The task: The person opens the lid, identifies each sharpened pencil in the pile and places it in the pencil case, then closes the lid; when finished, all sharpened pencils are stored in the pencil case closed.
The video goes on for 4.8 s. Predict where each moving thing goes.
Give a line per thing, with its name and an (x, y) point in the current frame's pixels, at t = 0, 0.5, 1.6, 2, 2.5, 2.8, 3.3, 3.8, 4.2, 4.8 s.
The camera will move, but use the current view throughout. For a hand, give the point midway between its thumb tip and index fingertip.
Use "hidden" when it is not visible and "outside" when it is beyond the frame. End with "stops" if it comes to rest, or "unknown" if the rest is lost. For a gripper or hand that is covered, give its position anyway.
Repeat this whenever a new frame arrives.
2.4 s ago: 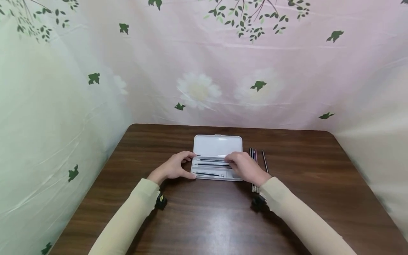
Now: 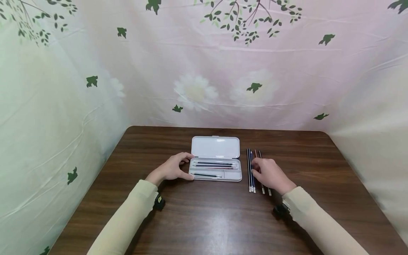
blue pencil: (253, 171) (253, 171) (257, 171) (256, 164) (250, 164) (241, 165) (228, 164) (219, 163) (215, 162) (215, 163)
right hand: (256, 169) (257, 169) (260, 168) (262, 166) (255, 167) (246, 167) (237, 166) (225, 165) (218, 163) (233, 165)

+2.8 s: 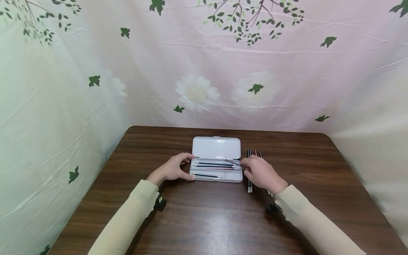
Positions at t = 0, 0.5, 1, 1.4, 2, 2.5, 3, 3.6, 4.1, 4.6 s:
blue pencil: (242, 166) (229, 164) (220, 164) (216, 162) stops
right hand: (247, 168) (238, 167) (226, 166) (219, 164) (234, 165) (255, 167) (249, 161) (243, 155) (244, 153) (244, 152)

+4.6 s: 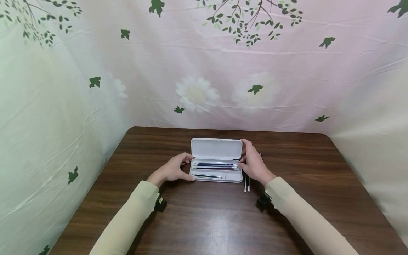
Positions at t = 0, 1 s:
right hand: (243, 153) (243, 169)

